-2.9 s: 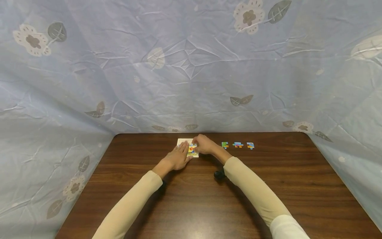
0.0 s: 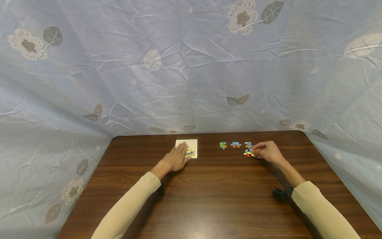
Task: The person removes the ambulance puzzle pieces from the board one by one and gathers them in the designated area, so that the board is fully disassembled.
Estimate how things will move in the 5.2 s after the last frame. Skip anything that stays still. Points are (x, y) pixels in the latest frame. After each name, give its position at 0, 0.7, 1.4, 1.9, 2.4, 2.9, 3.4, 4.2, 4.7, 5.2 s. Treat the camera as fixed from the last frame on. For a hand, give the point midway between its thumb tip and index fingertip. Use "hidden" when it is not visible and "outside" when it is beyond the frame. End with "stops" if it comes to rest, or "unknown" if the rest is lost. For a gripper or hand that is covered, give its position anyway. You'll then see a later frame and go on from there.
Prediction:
right hand: (250, 150) (252, 152) (252, 152) (252, 141) (222, 134) (194, 141) (185, 145) (185, 147) (185, 146) (186, 144)

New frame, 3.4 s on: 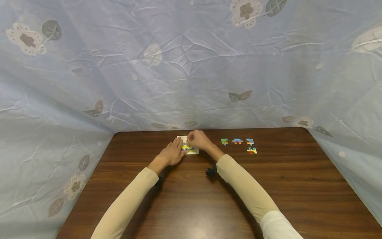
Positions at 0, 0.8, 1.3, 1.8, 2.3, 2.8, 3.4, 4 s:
yellow and blue cross-shaped puzzle piece: (187, 146) (187, 146) (187, 146) (187, 145) (187, 146) (186, 145) (189, 141) (213, 140)
right hand: (187, 142) (186, 144) (186, 143) (187, 141) (187, 141) (186, 141) (189, 138) (213, 134)

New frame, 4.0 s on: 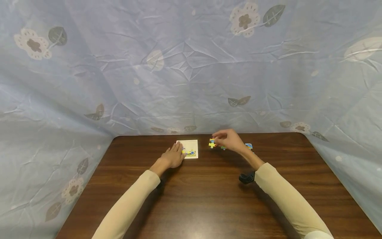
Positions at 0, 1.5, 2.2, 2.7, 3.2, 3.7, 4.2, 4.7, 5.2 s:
yellow and blue cross-shaped puzzle piece: (213, 143) (239, 154) stops
right hand: (212, 138) (238, 150) (237, 151) (237, 151) (237, 151) (224, 138) (196, 141) (183, 145) (180, 148)

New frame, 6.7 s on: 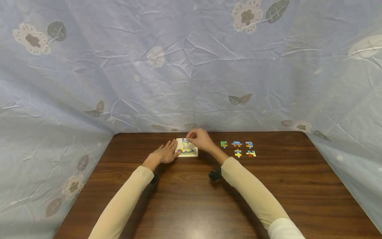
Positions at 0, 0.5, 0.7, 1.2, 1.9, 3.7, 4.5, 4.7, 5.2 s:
blue and white puzzle piece with yellow tips: (186, 141) (197, 139) (203, 141) (216, 145) (227, 151) stops
right hand: (186, 139) (199, 137) (205, 138) (218, 144) (229, 150) (227, 151) (201, 147) (196, 149) (192, 151)

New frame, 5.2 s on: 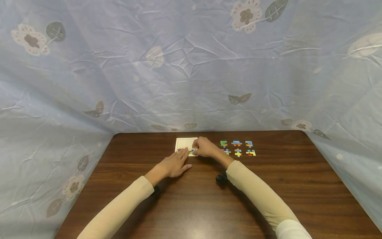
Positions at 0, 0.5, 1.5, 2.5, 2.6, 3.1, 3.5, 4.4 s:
yellow-green corner puzzle piece with blue wheel: (193, 151) (193, 152) (195, 147) (234, 148) (238, 150) (253, 159) (255, 162) (254, 162)
right hand: (192, 151) (192, 150) (194, 144) (234, 146) (238, 147) (253, 155) (256, 158) (255, 160)

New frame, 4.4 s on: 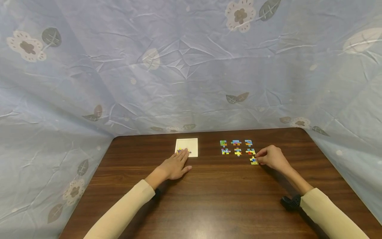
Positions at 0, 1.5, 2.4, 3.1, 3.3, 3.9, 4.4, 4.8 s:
yellow, blue and green edge puzzle piece: (186, 153) (186, 153) (186, 153) (185, 153) (185, 153) (185, 152) (193, 147) (209, 144)
right hand: (255, 159) (223, 140) (187, 151) (186, 151) (186, 151) (186, 152) (194, 145) (211, 143)

